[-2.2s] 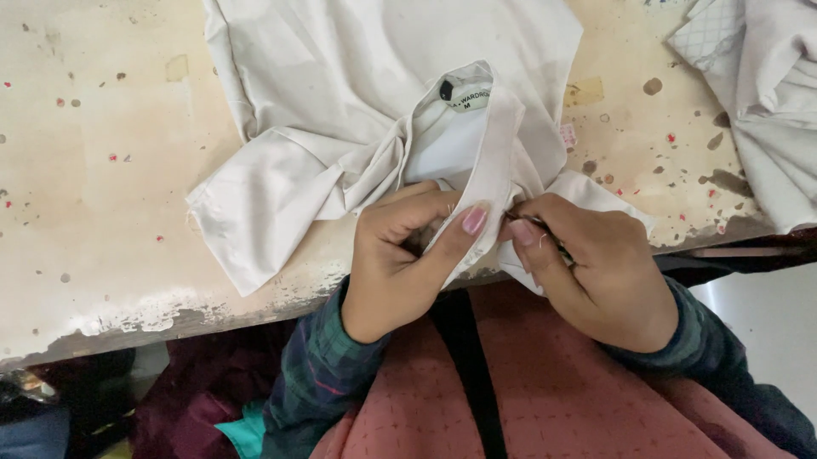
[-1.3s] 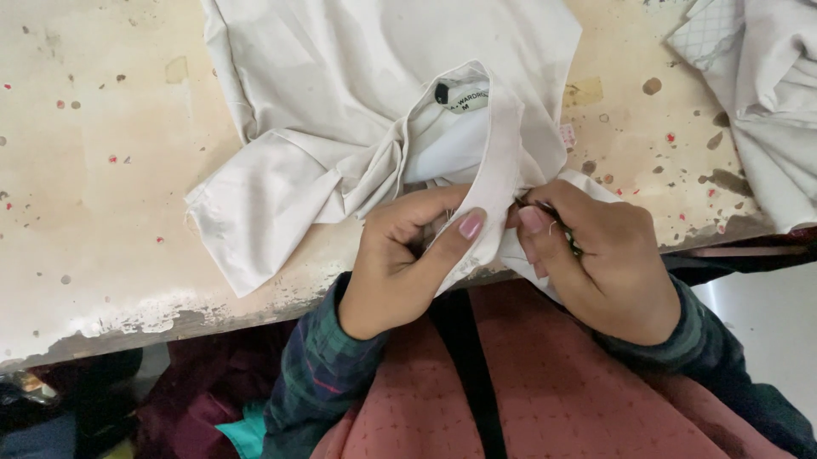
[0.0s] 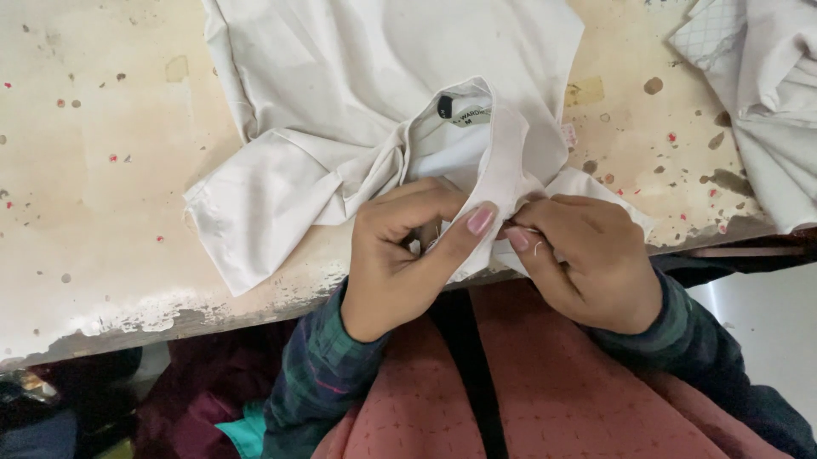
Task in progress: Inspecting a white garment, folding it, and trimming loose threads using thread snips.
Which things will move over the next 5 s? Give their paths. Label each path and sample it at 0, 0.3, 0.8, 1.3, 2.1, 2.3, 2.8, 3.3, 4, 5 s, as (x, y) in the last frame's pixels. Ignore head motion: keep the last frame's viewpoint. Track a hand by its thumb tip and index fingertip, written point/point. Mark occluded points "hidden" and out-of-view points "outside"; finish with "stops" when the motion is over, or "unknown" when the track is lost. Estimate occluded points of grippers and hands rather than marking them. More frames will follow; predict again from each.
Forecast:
green metal thread snips: (536, 235) (512, 242) (540, 255) (532, 254) (526, 248) (526, 246) (574, 226) (554, 228) (621, 175) (525, 241)
left hand: (487, 212)/(477, 240) (486, 216)/(492, 234) (485, 213)/(493, 227) (485, 215)/(494, 230) (486, 215)/(495, 227) (487, 213)/(497, 223) (481, 211)/(500, 212) (487, 208)/(499, 228) (486, 198)/(450, 248) (487, 199)/(502, 214)
right hand: (518, 232)/(520, 237) (515, 238)/(518, 234) (526, 256)/(508, 256) (510, 255)/(502, 248) (509, 251)/(499, 251) (510, 249)/(505, 255) (515, 225)/(529, 200) (533, 206)/(532, 207) (591, 156)/(602, 158) (525, 253)/(503, 251)

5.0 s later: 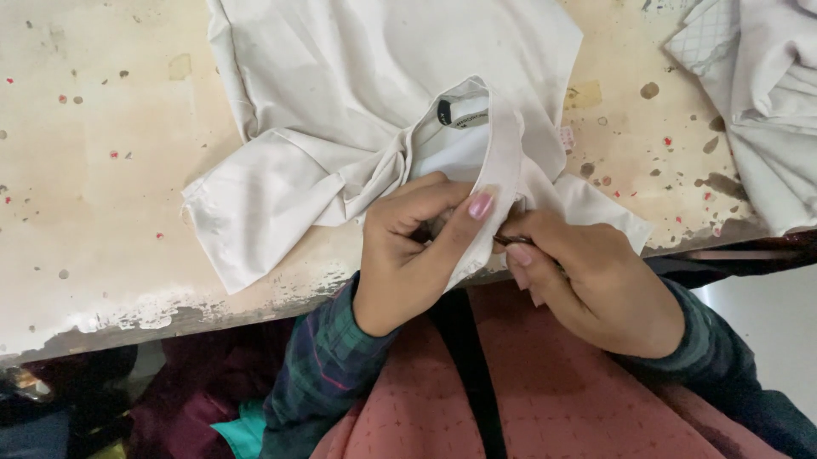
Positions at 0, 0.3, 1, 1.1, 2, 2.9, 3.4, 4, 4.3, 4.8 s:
green metal thread snips: (523, 241) (526, 243) (521, 239) (522, 239) (518, 281) (534, 243) (568, 237) (578, 214) (528, 251) (525, 254)
right hand: (524, 252)/(502, 251) (520, 254)/(500, 249) (516, 250)/(523, 270) (516, 250)/(519, 267) (506, 280)/(497, 274) (516, 247)/(508, 243) (541, 233)/(518, 236) (544, 219)/(540, 227) (512, 256)/(506, 257) (510, 257)/(501, 251)

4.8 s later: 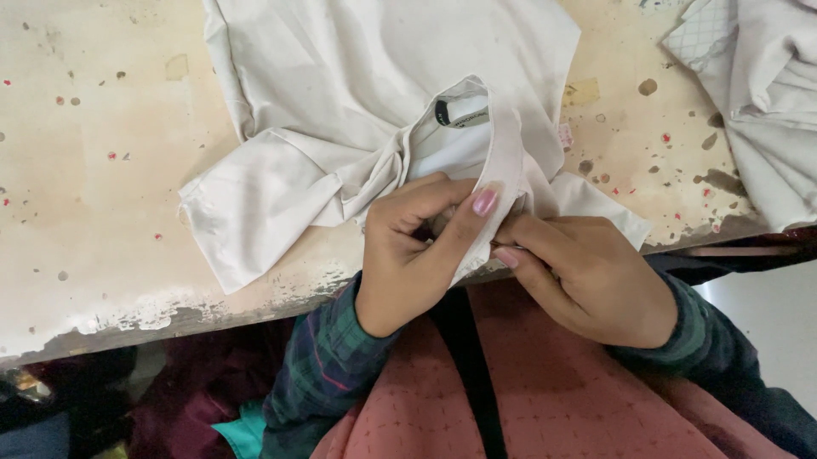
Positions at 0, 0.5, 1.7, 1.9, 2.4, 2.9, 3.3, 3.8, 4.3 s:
green metal thread snips: (523, 251) (523, 252) (503, 258) (513, 252) (540, 237) (514, 233) (540, 228) (525, 268) (499, 268)
left hand: (488, 194)/(502, 206) (488, 195)/(502, 207) (496, 199)/(507, 212) (483, 185)/(499, 193) (487, 189)/(503, 209) (476, 181)/(490, 202) (474, 180)/(494, 193) (478, 188)/(498, 189) (480, 189)/(497, 192)
right hand: (508, 255)/(499, 249) (507, 257)/(496, 249) (502, 255)/(498, 246) (472, 318)/(478, 310) (499, 236)/(506, 236) (525, 222)/(499, 224) (526, 212)/(528, 214) (504, 268)/(491, 269) (492, 273)/(487, 270)

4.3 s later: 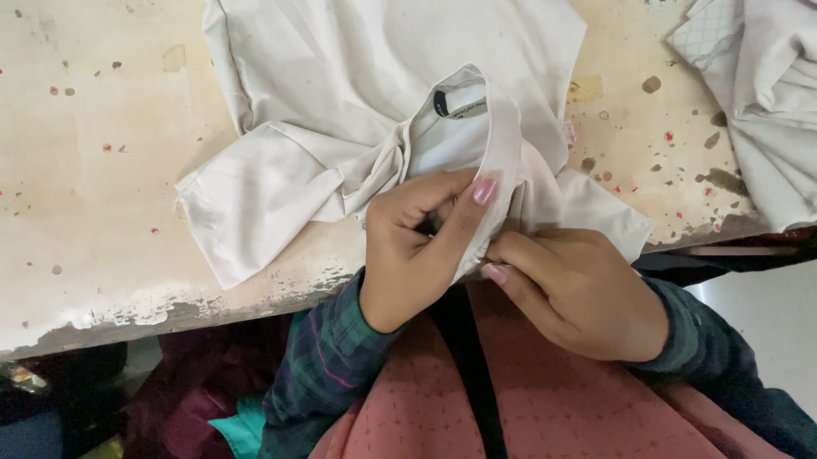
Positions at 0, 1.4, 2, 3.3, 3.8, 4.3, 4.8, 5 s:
green metal thread snips: (503, 265) (495, 263) (498, 256) (494, 263) (494, 259) (484, 267) (557, 232) (542, 237)
right hand: (495, 271)/(491, 268) (494, 269)/(493, 268) (496, 265)/(492, 258) (495, 271)/(486, 264) (495, 269)/(485, 260) (483, 271)/(501, 274) (499, 235)/(509, 221) (503, 231)/(509, 237)

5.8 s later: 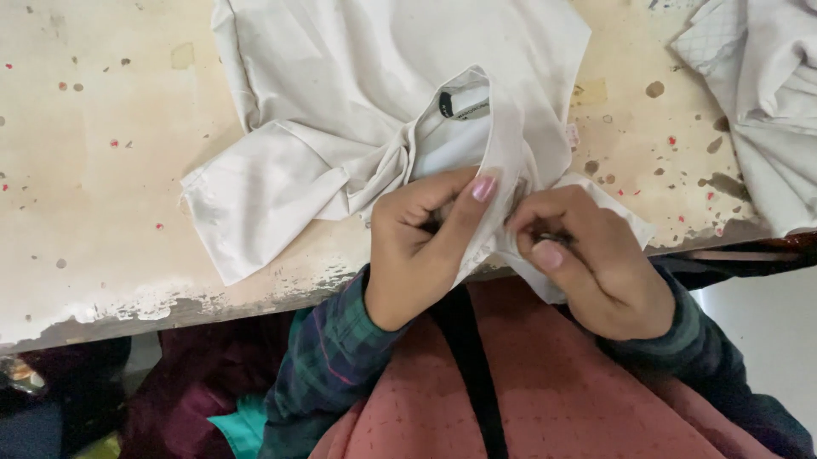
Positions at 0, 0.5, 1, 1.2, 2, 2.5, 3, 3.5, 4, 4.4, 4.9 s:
green metal thread snips: (551, 237) (512, 249) (508, 250) (507, 250) (527, 250) (509, 254) (498, 266) (565, 233) (560, 232) (584, 254) (543, 247)
left hand: (485, 184)/(506, 203) (486, 184)/(507, 197) (484, 184)/(511, 187) (485, 182)/(511, 191) (486, 185)/(510, 190) (488, 186)/(512, 199) (491, 187)/(511, 204) (487, 190)/(514, 188) (493, 189)/(515, 195) (483, 186)/(504, 190) (487, 188)/(506, 184)
right hand: (538, 242)/(512, 230) (510, 259)/(496, 251) (505, 258)/(494, 251) (504, 257)/(494, 253) (521, 253)/(502, 252) (505, 257)/(496, 253) (504, 266)/(496, 256) (515, 240)/(529, 216) (536, 223)/(534, 229) (516, 249)/(526, 232) (485, 250)/(496, 238)

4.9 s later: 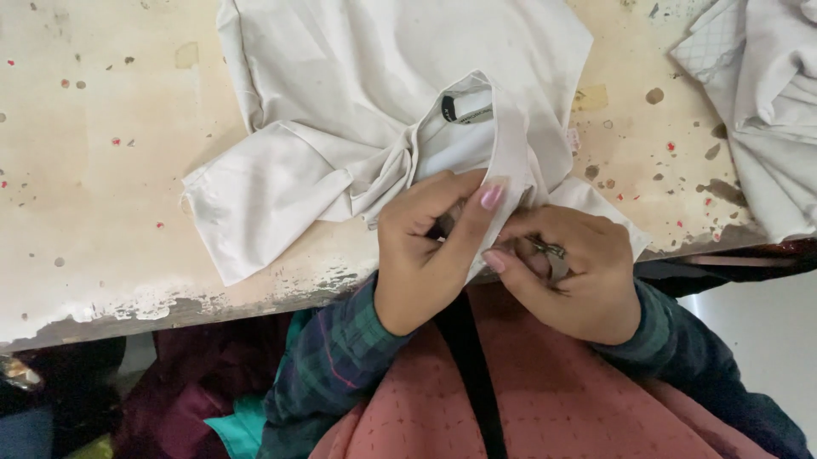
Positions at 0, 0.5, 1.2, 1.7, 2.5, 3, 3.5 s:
green metal thread snips: (546, 247) (550, 248) (577, 256) (561, 252) (560, 250) (557, 250) (577, 240)
left hand: (494, 188)/(512, 184) (487, 184)/(492, 189) (478, 177)/(491, 172) (481, 182)/(491, 182) (491, 186)/(498, 181) (479, 183)/(487, 184) (476, 182)/(484, 187)
right hand: (489, 250)/(500, 239) (503, 241)/(502, 241) (525, 238)/(521, 233) (507, 236)/(508, 231) (513, 235)/(510, 240) (504, 237)/(504, 232) (533, 219)/(533, 223)

